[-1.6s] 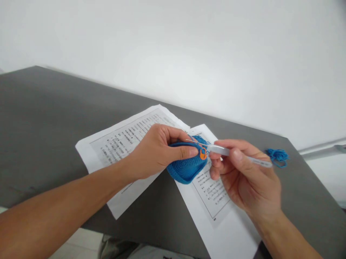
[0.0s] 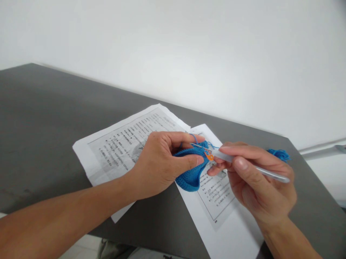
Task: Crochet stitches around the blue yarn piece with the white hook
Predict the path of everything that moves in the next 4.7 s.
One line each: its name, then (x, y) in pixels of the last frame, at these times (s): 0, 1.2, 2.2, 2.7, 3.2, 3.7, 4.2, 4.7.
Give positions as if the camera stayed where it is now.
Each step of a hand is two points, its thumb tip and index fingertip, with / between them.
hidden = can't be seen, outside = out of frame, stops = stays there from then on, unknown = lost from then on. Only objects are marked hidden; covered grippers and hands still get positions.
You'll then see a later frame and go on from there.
blue crocheted piece: (191, 172) (190, 172) (188, 168) (189, 166) (188, 166) (192, 167) (189, 146) (160, 138)
white crochet hook: (240, 162) (255, 170) (228, 174) (231, 172) (226, 171) (240, 173) (210, 121) (169, 97)
large blue yarn skein: (200, 146) (200, 146) (200, 146) (200, 146) (200, 146) (200, 146) (194, 162) (242, 162)
left hand: (206, 157)/(206, 143) (207, 158)/(205, 140) (203, 152)/(202, 137) (200, 149)/(201, 133) (199, 146)/(199, 130) (210, 153)/(209, 138) (206, 120)/(197, 125) (171, 92)/(158, 103)
right hand: (233, 160)/(226, 151) (245, 166)/(232, 156) (206, 166)/(203, 150) (214, 167)/(210, 154) (208, 165)/(207, 150) (216, 162)/(216, 151) (185, 172)/(190, 146) (246, 152)/(248, 149)

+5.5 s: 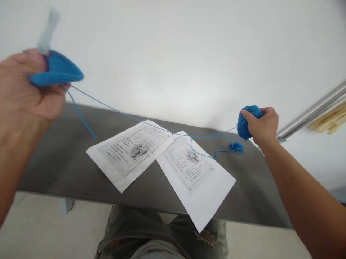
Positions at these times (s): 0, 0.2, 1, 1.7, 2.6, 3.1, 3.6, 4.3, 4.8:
blue crocheted piece: (122, 102) (116, 95) (165, 141) (159, 145) (157, 140) (156, 141) (157, 143) (161, 144) (162, 147)
white crochet hook: (132, 85) (128, 78) (180, 134) (176, 140) (173, 147) (174, 143) (170, 140) (176, 139) (178, 140)
large blue yarn skein: (248, 122) (219, 127) (203, 129) (185, 130) stops
right hand: (241, 109)/(247, 111) (212, 119)/(218, 117) (171, 130)/(170, 128) (170, 143)/(168, 133) (172, 150)/(162, 132) (177, 148)/(165, 132) (177, 151)/(167, 139) (173, 143)/(167, 131) (174, 140)/(167, 132)

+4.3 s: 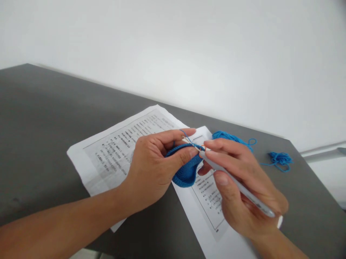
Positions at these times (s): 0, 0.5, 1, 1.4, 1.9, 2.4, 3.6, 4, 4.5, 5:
blue crocheted piece: (186, 170) (185, 171) (183, 167) (182, 165) (182, 172) (178, 173) (173, 169) (172, 172) (172, 176) (188, 176)
white crochet hook: (230, 177) (232, 178) (231, 183) (218, 182) (206, 176) (229, 190) (213, 168) (218, 173) (263, 192) (231, 162)
left hand: (204, 151)/(199, 134) (200, 148)/(186, 118) (196, 150)/(191, 120) (192, 148)/(182, 110) (211, 149)/(187, 101) (204, 149)/(183, 100) (193, 153)/(191, 122) (194, 157)/(196, 128) (195, 161)/(200, 134) (201, 156)/(195, 123)
right hand: (212, 173)/(208, 155) (214, 167)/(208, 156) (210, 170)/(205, 159) (205, 176)/(198, 161) (195, 175)/(208, 155) (209, 185)/(218, 167) (236, 194)/(219, 184) (237, 194)/(221, 181) (240, 189)/(236, 175) (228, 157)/(218, 148)

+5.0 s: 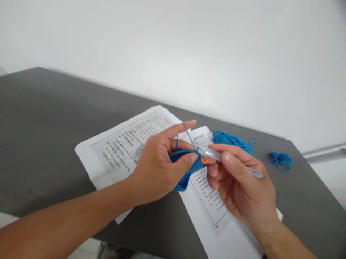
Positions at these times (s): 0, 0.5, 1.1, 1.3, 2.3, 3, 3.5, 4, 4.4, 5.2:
blue crocheted piece: (188, 173) (189, 177) (191, 180) (191, 180) (191, 181) (188, 177) (187, 171) (191, 174) stops
white crochet hook: (227, 159) (229, 160) (238, 165) (235, 163) (249, 169) (258, 180) (247, 188) (237, 176) (204, 167) (223, 196)
left hand: (201, 154)/(195, 124) (204, 159)/(189, 121) (204, 169)/(190, 121) (207, 166)/(190, 121) (207, 169)/(193, 125) (201, 166)/(191, 122) (197, 155)/(189, 121) (208, 151)/(190, 121) (216, 152)/(192, 125) (208, 156)/(184, 118)
right hand: (225, 154)/(216, 146) (225, 159)/(220, 147) (231, 164)/(226, 154) (231, 160)/(225, 153) (235, 168)/(231, 155) (231, 173)/(234, 163) (218, 174)/(212, 168) (213, 167)/(212, 158) (211, 190)/(195, 174) (208, 178)/(201, 167)

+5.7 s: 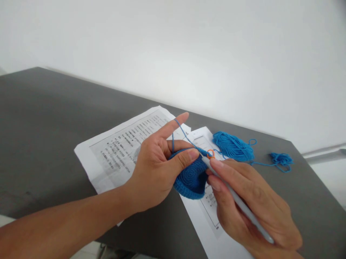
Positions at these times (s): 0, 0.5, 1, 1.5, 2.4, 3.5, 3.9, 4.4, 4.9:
blue crocheted piece: (191, 176) (189, 180) (185, 179) (184, 171) (185, 174) (183, 185) (183, 167) (180, 175) (180, 171)
white crochet hook: (225, 198) (226, 198) (211, 200) (223, 189) (246, 169) (221, 206) (224, 194) (225, 200) (240, 192)
left hand: (208, 155)/(183, 115) (215, 158)/(191, 121) (215, 158)/(192, 120) (207, 155)/(187, 116) (201, 157)/(195, 119) (222, 166)/(209, 116) (206, 153)/(190, 110) (207, 157)/(205, 117) (206, 160)/(198, 121)

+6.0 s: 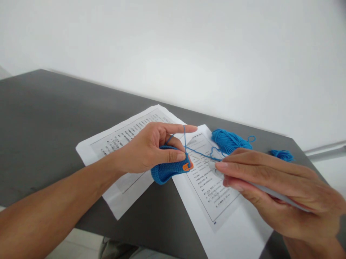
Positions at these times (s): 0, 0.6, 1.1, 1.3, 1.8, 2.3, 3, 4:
blue crocheted piece: (171, 167) (170, 168) (179, 166) (185, 167) (184, 171) (184, 171) (183, 168) (181, 158)
white crochet hook: (251, 183) (251, 177) (218, 154) (222, 150) (222, 153) (237, 160) (243, 167) (229, 176)
left hand: (191, 158)/(196, 129) (192, 158)/(199, 135) (200, 154)/(199, 126) (203, 159)/(198, 129) (202, 161)/(190, 121) (204, 162)/(196, 125) (197, 153)/(191, 122) (186, 146)/(186, 116)
right hand: (226, 178)/(217, 166) (231, 178)/(224, 162) (221, 146)/(208, 143) (224, 143)/(211, 141) (221, 149)/(211, 141) (230, 158)/(219, 149) (223, 162)/(215, 151) (211, 164)/(201, 158)

